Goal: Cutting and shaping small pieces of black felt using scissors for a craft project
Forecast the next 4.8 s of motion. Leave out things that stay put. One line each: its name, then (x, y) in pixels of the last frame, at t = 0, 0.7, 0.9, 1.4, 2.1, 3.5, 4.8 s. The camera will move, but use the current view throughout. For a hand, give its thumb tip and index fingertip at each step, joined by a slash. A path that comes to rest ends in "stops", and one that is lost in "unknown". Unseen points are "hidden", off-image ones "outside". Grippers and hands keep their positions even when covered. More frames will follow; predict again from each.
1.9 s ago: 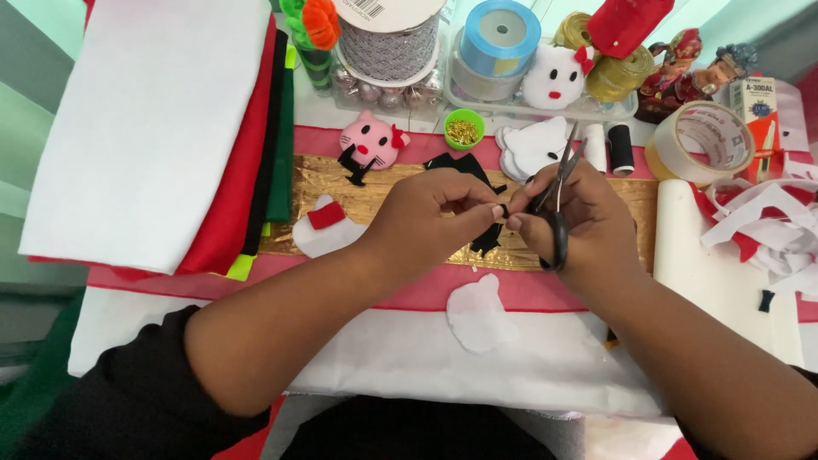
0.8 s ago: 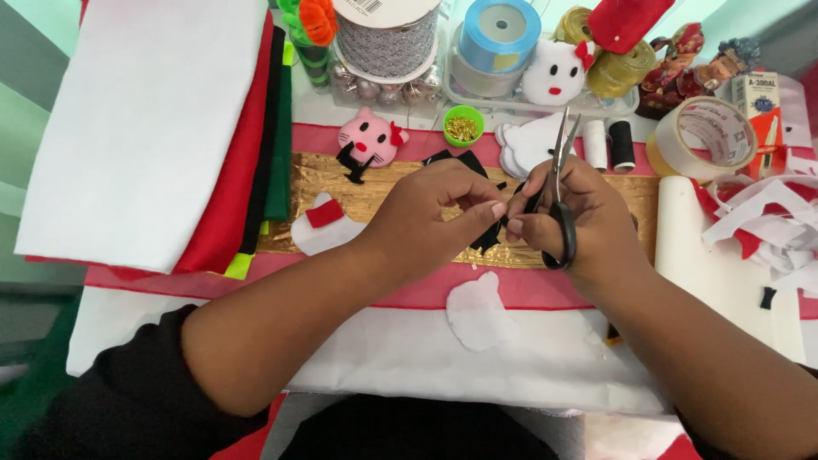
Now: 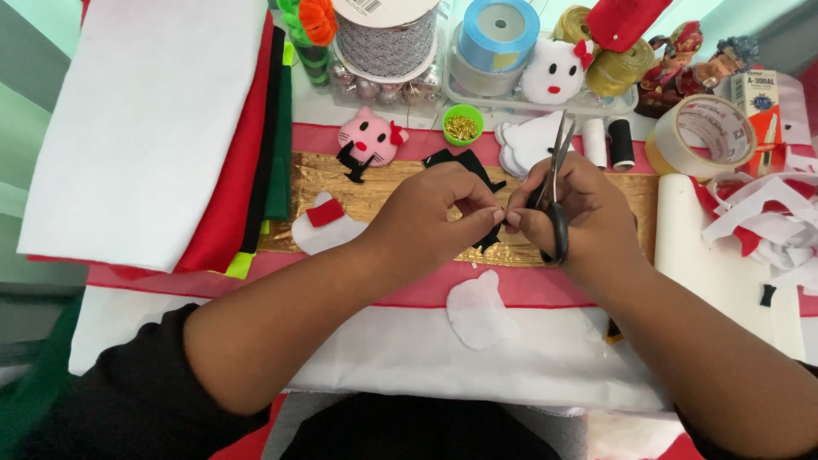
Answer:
black-handled scissors: (552, 187) (551, 187) (567, 187) (576, 193) (517, 227) (520, 220) (518, 229)
tiny black felt piece: (505, 220) (504, 210) (511, 217) (514, 211) (502, 186) (500, 181) (492, 193)
left hand: (491, 208)/(496, 213) (496, 205)/(498, 208) (506, 206)/(501, 217) (505, 223)/(511, 219) (504, 203)/(507, 202) (489, 185)/(493, 184) (477, 199)/(486, 200)
right hand: (507, 216)/(525, 189) (504, 216)/(526, 190) (512, 216)/(538, 190) (515, 215)/(544, 191) (484, 262)/(494, 231) (487, 247)/(498, 222) (488, 267)/(499, 235)

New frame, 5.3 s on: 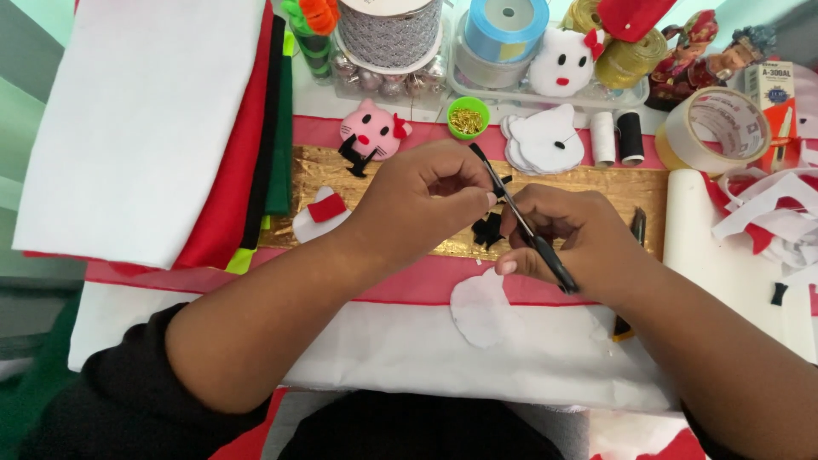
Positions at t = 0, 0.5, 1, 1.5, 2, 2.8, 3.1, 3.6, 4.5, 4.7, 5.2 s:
black-handled scissors: (524, 224) (522, 222) (521, 219) (519, 219) (530, 216) (522, 219) (522, 216) (521, 217) (536, 212) (527, 224) (522, 221)
left hand: (484, 199)/(489, 202) (482, 191)/(485, 194) (478, 183)/(484, 183) (478, 184)/(481, 185) (479, 184)/(486, 179) (480, 177)/(489, 174) (480, 179)/(486, 174) (479, 177)/(487, 175) (489, 190)/(494, 189) (485, 185)/(491, 183) (480, 187)/(488, 193)
right hand: (492, 263)/(502, 231) (495, 256)/(504, 227) (492, 255)/(501, 227) (490, 254)/(499, 227) (497, 250)/(504, 217) (495, 252)/(503, 224) (494, 252)/(503, 226) (492, 251)/(502, 225) (501, 248)/(511, 210) (496, 262)/(501, 228) (494, 258)/(501, 229)

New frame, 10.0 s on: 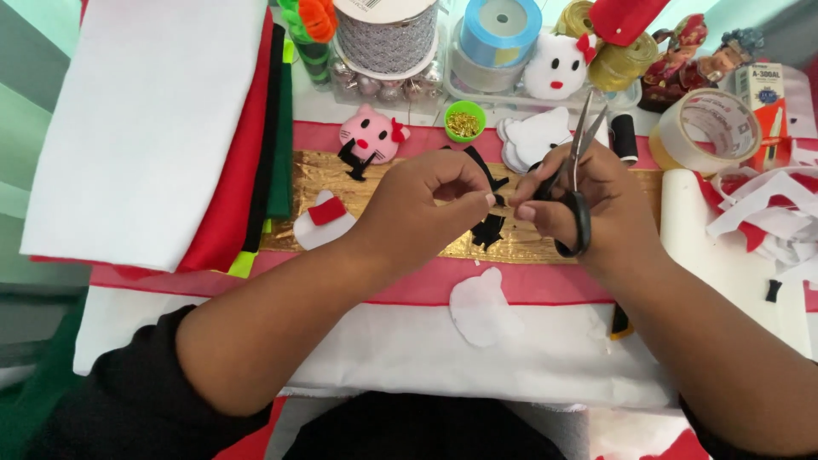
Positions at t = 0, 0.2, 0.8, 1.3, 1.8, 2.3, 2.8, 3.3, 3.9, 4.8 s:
black-handled scissors: (573, 176) (559, 182) (570, 178) (570, 183) (567, 179) (567, 168) (584, 166) (599, 182) (580, 194) (515, 218)
tiny black felt piece: (500, 201) (503, 212) (510, 205) (503, 200) (508, 196) (528, 195) (524, 210) (523, 207) (519, 210) (502, 179)
left hand: (486, 201)/(487, 203) (493, 211)/(493, 215) (499, 210)/(507, 201) (489, 200)/(494, 200) (495, 196)/(495, 201) (514, 199)/(520, 204) (500, 196)/(516, 190) (516, 214)/(518, 204) (510, 206)/(514, 213) (493, 178)/(493, 193)
right hand: (517, 209)/(538, 177) (507, 219)/(529, 183) (518, 207)/(542, 181) (514, 207)/(538, 180) (517, 209)/(540, 188) (537, 197)/(541, 182) (536, 208)/(554, 180) (537, 207)/(570, 184) (520, 219)/(551, 193) (488, 259)/(500, 236)

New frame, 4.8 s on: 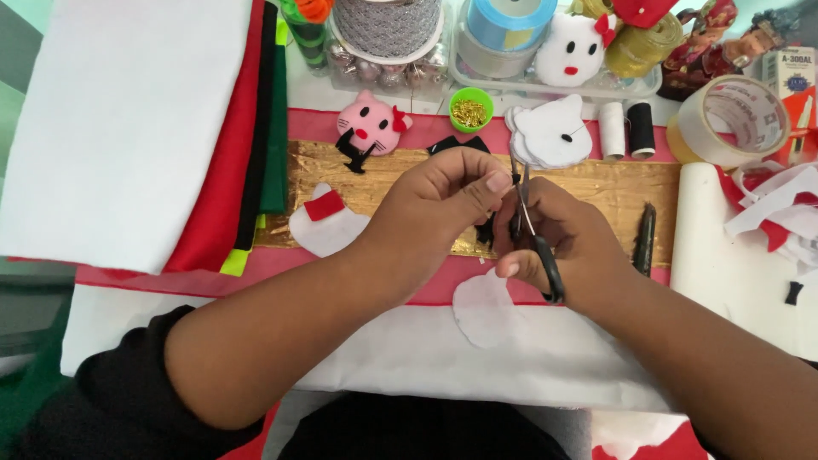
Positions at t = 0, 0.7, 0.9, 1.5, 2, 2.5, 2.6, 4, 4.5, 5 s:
black-handled scissors: (528, 220) (530, 217) (530, 216) (529, 216) (529, 214) (532, 221) (532, 219) (527, 222) (528, 219) (599, 183)
tiny black felt piece: (515, 179) (519, 185) (518, 185) (516, 186) (507, 176) (512, 181) (513, 182) (508, 179) (509, 178) (520, 205)
left hand: (506, 177)/(504, 193) (507, 183)/(504, 196) (509, 184)/(503, 199) (507, 183)/(501, 199) (496, 178)/(486, 183) (501, 185)/(496, 142) (500, 183)/(498, 142) (497, 185)/(497, 143) (501, 179)/(497, 138) (507, 202)/(518, 155)
right hand: (498, 264)/(510, 237) (511, 264)/(515, 241) (509, 264)/(514, 242) (505, 265)/(513, 238) (510, 261)/(511, 231) (511, 268)/(513, 239) (510, 265)/(516, 240) (496, 268)/(512, 241) (496, 263)/(512, 236) (536, 215)/(566, 187)

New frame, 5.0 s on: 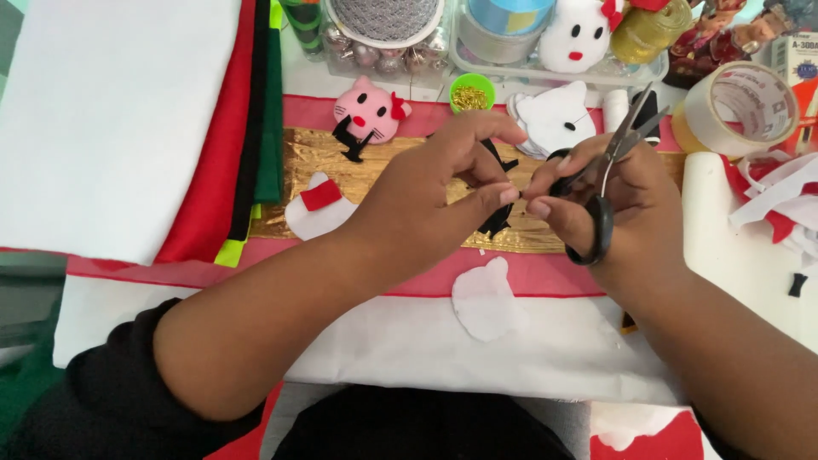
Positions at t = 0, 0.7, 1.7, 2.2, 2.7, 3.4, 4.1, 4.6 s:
black-handled scissors: (603, 171) (622, 161) (604, 176) (591, 182) (623, 156) (600, 176) (537, 208) (528, 217)
tiny black felt piece: (521, 194) (538, 190) (528, 194) (523, 203) (540, 194) (518, 174) (517, 161) (517, 165)
left hand: (509, 191)/(521, 142) (520, 204)/(524, 203) (519, 200)/(517, 207) (514, 207)/(511, 219) (511, 206)/(519, 204) (505, 181)/(505, 187) (505, 171)/(504, 182) (508, 175)/(496, 206)
right hand: (537, 205)/(569, 176) (550, 192)/(587, 163) (534, 202)/(571, 176) (529, 208)/(560, 179) (550, 184)/(589, 160) (540, 206)/(564, 182) (510, 254)/(518, 234) (494, 257)/(507, 240)

